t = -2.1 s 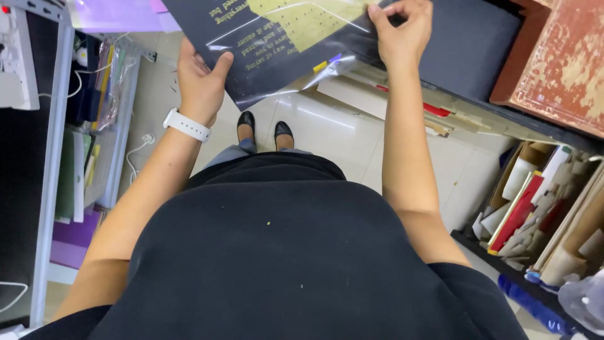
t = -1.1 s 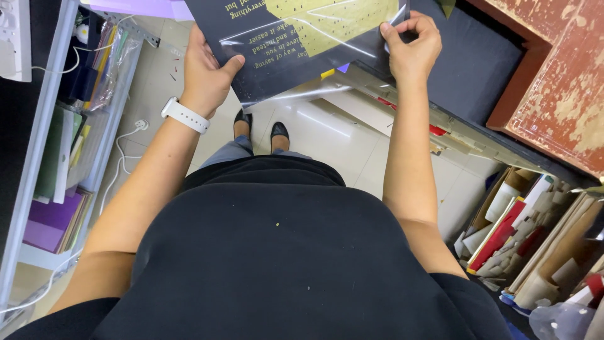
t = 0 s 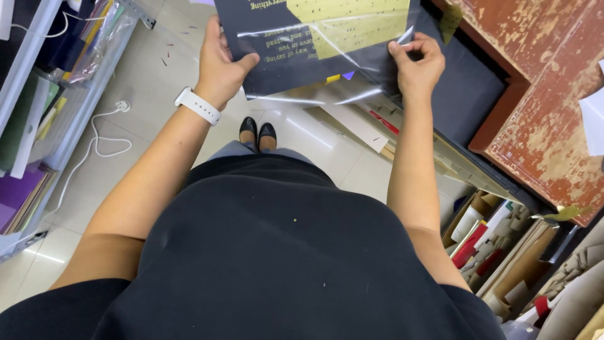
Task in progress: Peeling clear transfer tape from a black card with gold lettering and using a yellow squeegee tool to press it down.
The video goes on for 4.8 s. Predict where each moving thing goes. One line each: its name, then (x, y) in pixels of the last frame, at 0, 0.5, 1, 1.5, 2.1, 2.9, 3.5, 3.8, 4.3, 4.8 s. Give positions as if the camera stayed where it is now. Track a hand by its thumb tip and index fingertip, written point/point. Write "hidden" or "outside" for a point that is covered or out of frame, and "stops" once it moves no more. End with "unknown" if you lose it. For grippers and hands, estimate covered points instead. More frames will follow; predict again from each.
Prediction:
black card with gold lettering: (316, 36) (320, 35) (341, 22) (344, 17) (343, 14) (342, 9) (340, 11) (339, 10) (334, 11) (332, 13)
clear transfer tape sheet: (323, 60) (326, 63) (356, 52) (362, 43) (363, 38) (362, 38) (358, 39) (357, 38) (351, 42) (347, 45)
left hand: (258, 53)/(238, 16) (249, 64)/(237, 62) (306, 26)/(295, 23) (299, 16)/(308, 15) (298, 15)/(309, 11) (298, 21)/(309, 14) (296, 7)/(299, 12) (299, 6)/(296, 15) (290, 7)/(286, 10) (281, 5)/(282, 8)
right hand: (393, 43)/(404, 50) (395, 41)/(405, 51) (407, 33)/(415, 48) (409, 20)/(420, 35) (409, 12)/(422, 26) (406, 8)/(420, 19) (405, 11)/(420, 22) (404, 10)/(420, 22) (401, 19)/(416, 29) (398, 25)/(414, 33)

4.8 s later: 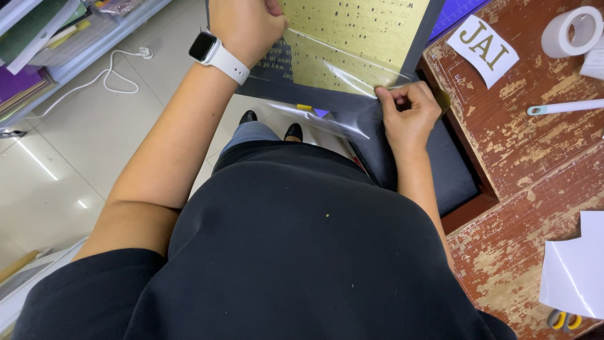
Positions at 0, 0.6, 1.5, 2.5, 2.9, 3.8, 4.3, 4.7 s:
clear transfer tape sheet: (324, 82) (324, 83) (322, 83) (319, 86) (319, 86) (318, 87) (312, 89) (305, 85)
right hand: (379, 86)/(391, 100) (376, 91)/(387, 104) (374, 93)/(386, 105) (369, 101)/(382, 114) stops

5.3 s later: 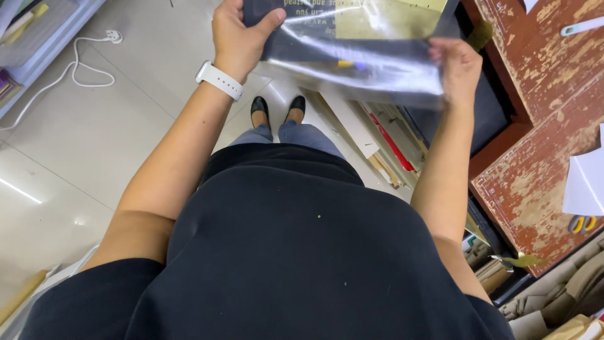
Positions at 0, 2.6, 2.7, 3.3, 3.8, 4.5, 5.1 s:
black card with gold lettering: (351, 21) outside stops
clear transfer tape sheet: (351, 57) (358, 37) (356, 36) (349, 62) (363, 35) (364, 15) (360, 17)
yellow squeegee: hidden hidden (501, 43) (282, 120) (318, 67) (312, 27) (290, 22)
left hand: (283, 13)/(272, 4) (274, 59)/(279, 36) (280, 47)/(272, 44) (271, 71)/(285, 70) (292, 16)/(303, 18) outside outside
right hand: (454, 41)/(429, 47) (503, 17)/(511, 4) (489, 48)/(496, 34) (272, 125)/(289, 112) (314, 75)/(337, 76) (310, 29)/(345, 23) (286, 25)/(319, 18)

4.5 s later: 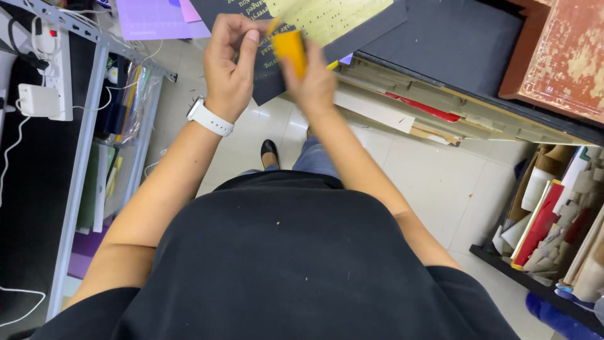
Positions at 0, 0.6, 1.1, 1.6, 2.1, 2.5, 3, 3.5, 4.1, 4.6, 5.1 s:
black card with gold lettering: (297, 23) (297, 23) (297, 23) (297, 23) (297, 23) (294, 34) stops
clear transfer tape sheet: (316, 17) (314, 20) (321, 18) (314, 39) (315, 45) (320, 49) stops
yellow squeegee: (290, 52) (273, 59) (346, 63) (450, 57) stops
left hand: (250, 31)/(255, 30) (249, 33)/(253, 32) (269, 59)/(272, 62) (296, 109)/(294, 103) (293, 128)/(292, 99) (229, 42)/(228, 33) (226, 40)/(227, 25) (226, 42)/(229, 27) (247, 48)/(233, 32) (249, 60)/(236, 40) (255, 60)/(238, 43)
right hand: (290, 55)/(313, 33) (272, 63)/(293, 42) (347, 67)/(372, 49) (367, 75)/(365, 75) (313, 74)/(321, 78) (309, 75)/(315, 77) (311, 79)/(316, 77) (314, 81)/(315, 81) (317, 83)/(319, 83) stops

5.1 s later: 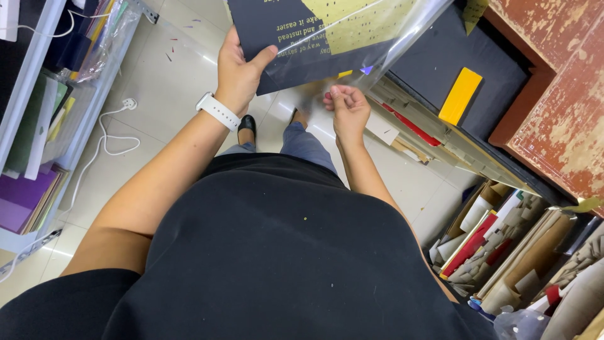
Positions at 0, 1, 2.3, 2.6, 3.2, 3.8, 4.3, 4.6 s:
left hand: (276, 47)/(262, 21) (290, 43)/(262, 13) (290, 41)/(264, 14) (289, 39)/(255, 15) (295, 34)/(242, 6) (275, 49)/(248, 17) (233, 69)/outside (260, 51)/(247, 7)
right hand: (333, 88)/(333, 89) (333, 93)/(352, 74) (334, 95)/(353, 74) (334, 94)/(351, 75) (337, 99)/(353, 81) stops

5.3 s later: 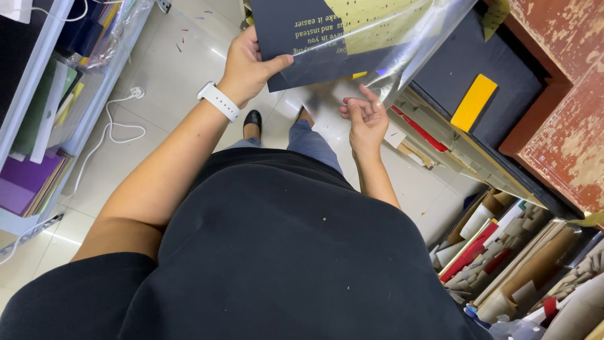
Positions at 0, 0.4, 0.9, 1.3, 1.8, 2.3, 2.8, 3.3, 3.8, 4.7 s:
left hand: (293, 58)/(287, 32) (289, 52)/(282, 25) (290, 50)/(284, 43) (291, 52)/(280, 45) (292, 52)/(287, 37) (291, 52)/(282, 36) (303, 47)/(292, 33) (306, 54)/(293, 36) (301, 50)/(273, 13) (310, 47)/(276, 16)

